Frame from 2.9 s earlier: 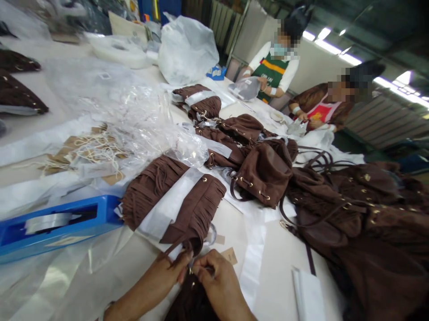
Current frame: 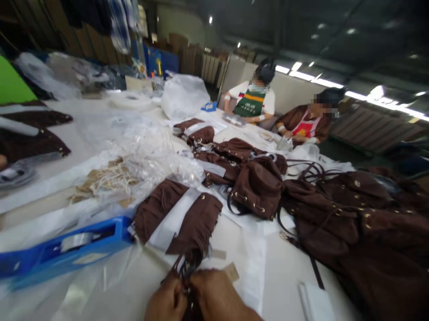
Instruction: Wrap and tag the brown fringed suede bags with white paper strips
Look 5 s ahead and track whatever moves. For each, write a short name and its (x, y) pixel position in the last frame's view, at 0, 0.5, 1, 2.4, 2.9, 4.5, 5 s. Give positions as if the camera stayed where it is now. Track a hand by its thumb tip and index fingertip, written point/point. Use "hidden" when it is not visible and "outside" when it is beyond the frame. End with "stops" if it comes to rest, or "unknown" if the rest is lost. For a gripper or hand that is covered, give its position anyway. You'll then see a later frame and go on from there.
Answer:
brown fringed suede bag: (192, 307) outside outside outside outside outside outside
brown paper hang tag with string: (229, 273) (229, 276) (229, 274) hidden (216, 275) (208, 284) (211, 278)
left hand: (182, 286)/(186, 289) (179, 293)/(182, 288) (189, 291)/(182, 290) (178, 303)/(180, 280) (181, 296)/(180, 305) (175, 297)/(171, 309) unknown
right hand: (194, 294)/(189, 292) (201, 297)/(193, 297) (201, 298)/(192, 295) (192, 302)/(186, 305) (191, 302)/(187, 308) (222, 296)/(209, 271) (221, 295)/(218, 288)

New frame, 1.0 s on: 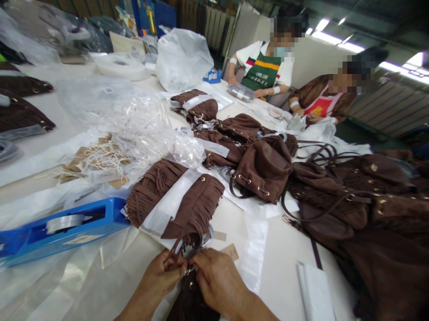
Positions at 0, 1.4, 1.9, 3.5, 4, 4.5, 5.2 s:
brown fringed suede bag: (190, 301) (187, 304) (184, 305) (209, 301) (209, 301) (209, 301) (189, 296)
brown paper hang tag with string: (229, 253) hidden (215, 253) (207, 262) (211, 256) (208, 265) hidden
left hand: (188, 266)/(182, 265) (176, 280)/(179, 256) (180, 272)/(180, 278) (173, 273)/(170, 282) unknown
right hand: (200, 273)/(191, 269) (191, 278)/(185, 281) (190, 277)/(186, 282) (222, 271)/(208, 249) (220, 270)/(218, 264) (219, 269)/(212, 255) (179, 282)/(169, 280)

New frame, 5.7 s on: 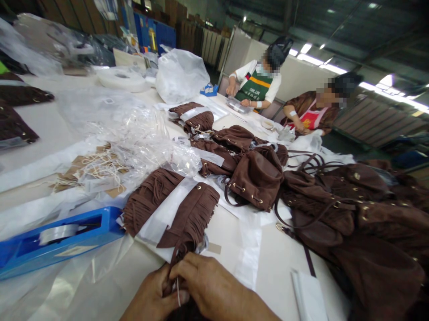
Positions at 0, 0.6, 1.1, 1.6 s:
brown fringed suede bag: (186, 310) (187, 307) (191, 312) outside
brown paper hang tag with string: hidden (177, 282) (159, 286) (142, 290)
left hand: (190, 293)/(189, 283) (180, 286)/(180, 288) unknown
right hand: (185, 293)/(168, 289) (193, 271)/(184, 272) (199, 307)/(194, 281) (196, 258)/(196, 264)

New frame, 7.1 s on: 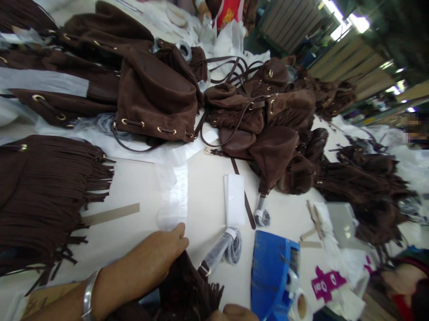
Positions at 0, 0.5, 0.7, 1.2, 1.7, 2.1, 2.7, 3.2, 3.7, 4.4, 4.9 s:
brown fringed suede bag: (176, 296) (159, 308) (156, 316) (167, 295) (169, 304) (168, 316) (162, 304) (170, 294) (175, 291) (158, 314) outside
left hand: (166, 250)/(183, 251) (156, 251)/(171, 255) (155, 252)/(168, 257) (157, 254)/(175, 252) (197, 268)/(205, 272) (196, 273)/(199, 274) (180, 256)/(188, 255) (175, 258)/(180, 259) (167, 259)/(186, 251) (125, 272)/(117, 275) (125, 318)/(135, 286)

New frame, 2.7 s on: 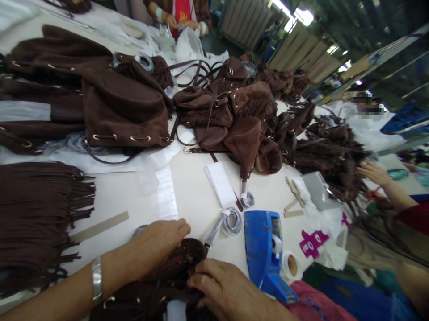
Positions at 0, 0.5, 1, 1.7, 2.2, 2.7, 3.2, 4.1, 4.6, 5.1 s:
brown fringed suede bag: (163, 290) (170, 281) (175, 277) (163, 304) outside (161, 314) (149, 317) outside outside outside
left hand: (175, 248)/(182, 245) (171, 252)/(177, 252) (163, 254)/(180, 243) (124, 275)/(117, 281) (132, 314)/(136, 282) (136, 296)/(137, 275) (148, 282)/(149, 263) (130, 312)/(137, 281) outside outside
right hand: (199, 301)/(189, 288) (185, 311)/(189, 297) (188, 305)/(199, 289) (183, 250)/(183, 234) outside/(184, 287) (187, 305)/(183, 280) (161, 275)/(152, 275) outside/(166, 289) outside outside

